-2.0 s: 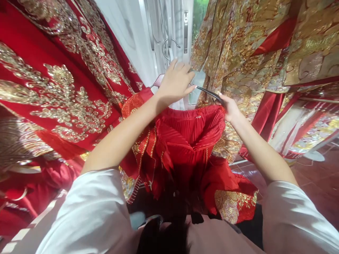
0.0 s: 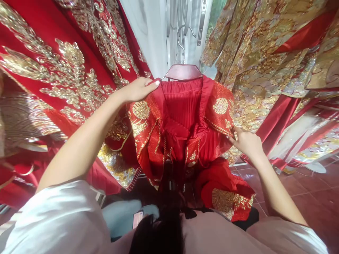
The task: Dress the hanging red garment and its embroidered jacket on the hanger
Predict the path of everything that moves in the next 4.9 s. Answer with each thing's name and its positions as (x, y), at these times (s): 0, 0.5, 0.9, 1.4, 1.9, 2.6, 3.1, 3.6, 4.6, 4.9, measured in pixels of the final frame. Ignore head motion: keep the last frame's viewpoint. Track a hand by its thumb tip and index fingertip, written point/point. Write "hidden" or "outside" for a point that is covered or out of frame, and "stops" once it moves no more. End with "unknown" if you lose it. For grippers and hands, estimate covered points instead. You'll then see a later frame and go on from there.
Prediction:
right hand: (228, 139)/(231, 135) (223, 97)/(223, 84) (215, 80)/(214, 90) (217, 81)/(218, 94) (223, 87)/(219, 94) (206, 75)/(210, 82) (197, 115)/(204, 102) (191, 129)/(194, 109) (215, 89)/(213, 82) (209, 81)/(210, 86)

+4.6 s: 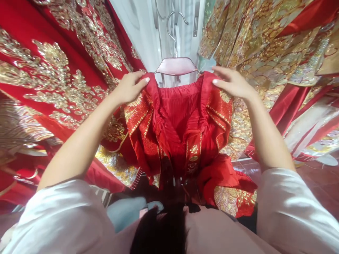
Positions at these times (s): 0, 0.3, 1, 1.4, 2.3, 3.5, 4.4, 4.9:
red pleated drawstring garment with gold emblems: (177, 127) (179, 126) (177, 124) (180, 121) (180, 118) (180, 121) stops
left hand: (149, 78)/(144, 85) (152, 71)/(149, 84) (144, 75)/(138, 92) (154, 148)/(155, 145) (171, 162)/(170, 164) (175, 161)/(176, 159) (172, 160)/(173, 158) (187, 141)/(186, 133)
right hand: (212, 83)/(210, 75) (206, 74)/(207, 80) (208, 82)/(208, 80) (183, 145)/(185, 146) (171, 158)/(174, 165) (176, 125)/(175, 130) (178, 145)/(178, 150) (177, 157)/(176, 165)

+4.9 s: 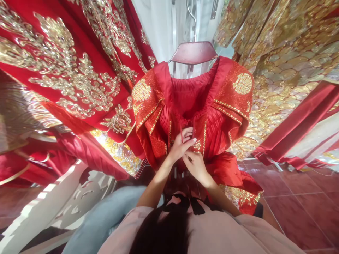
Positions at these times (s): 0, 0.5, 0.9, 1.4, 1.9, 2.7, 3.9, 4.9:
red pleated drawstring garment with gold emblems: (191, 116) (190, 120) (189, 120) (190, 125) (190, 134) (188, 127) stops
left hand: (196, 139)/(194, 130) (185, 138)/(184, 144) (188, 142)/(184, 148) (189, 144)/(187, 145) (131, 92)/(120, 96) (181, 84)/(179, 92) (174, 104)/(173, 107) (185, 96)/(177, 105)
right hand: (183, 154)/(182, 162) (187, 142)/(187, 140) (183, 143)/(185, 131) (189, 140)/(187, 138) (255, 94)/(249, 98) (195, 112)/(195, 108) (208, 102)/(206, 103) (209, 91)/(213, 92)

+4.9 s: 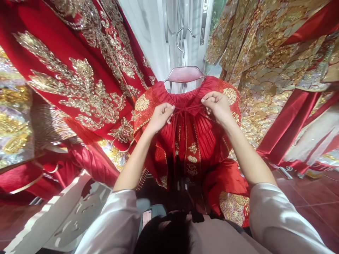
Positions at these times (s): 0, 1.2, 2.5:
left hand: (179, 106)/(173, 114) (178, 110)/(183, 112) (167, 94)/(162, 80)
right hand: (200, 101)/(203, 102) (191, 118)/(189, 121) (222, 87)/(226, 80)

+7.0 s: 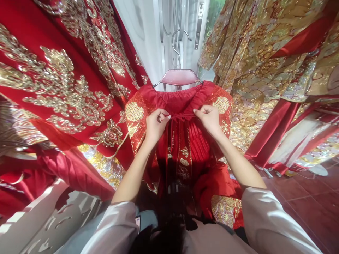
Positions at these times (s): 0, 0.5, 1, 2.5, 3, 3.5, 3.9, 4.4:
red pleated drawstring garment with gold emblems: (180, 138) (179, 131) (179, 131) (179, 131) (179, 131) (170, 136) (174, 140) (173, 139)
red jacket with gold embroidery: (221, 198) (223, 193) (219, 198) (127, 182) (107, 191) (89, 174) (63, 150) (50, 154)
left hand: (169, 117)/(167, 116) (210, 192)/(208, 182) (209, 222)/(206, 219) (100, 183)/(74, 166) (77, 195)/(70, 200) unknown
right hand: (193, 110)/(203, 118) (229, 165)/(230, 162) (221, 173)/(226, 180) (137, 147)/(133, 149) (98, 144)/(100, 138) (141, 104)/(141, 105) (134, 104)/(130, 98) (138, 84)/(128, 81)

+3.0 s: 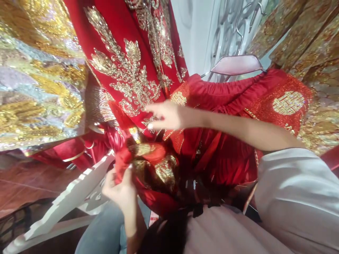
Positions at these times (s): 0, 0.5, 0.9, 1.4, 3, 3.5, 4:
red pleated drawstring garment with gold emblems: (228, 134) (219, 129) (224, 134) (217, 133) (239, 131) (246, 133) (249, 129)
red jacket with gold embroidery: (151, 169) (146, 151) (139, 126) (135, 128) (191, 128) (195, 130) (202, 133)
right hand: (153, 127)/(153, 122) (190, 94)/(188, 95) (182, 93)/(177, 87) (185, 74)/(175, 71) (259, 54)/(253, 67) (225, 83)/(220, 88) (223, 82)/(219, 86)

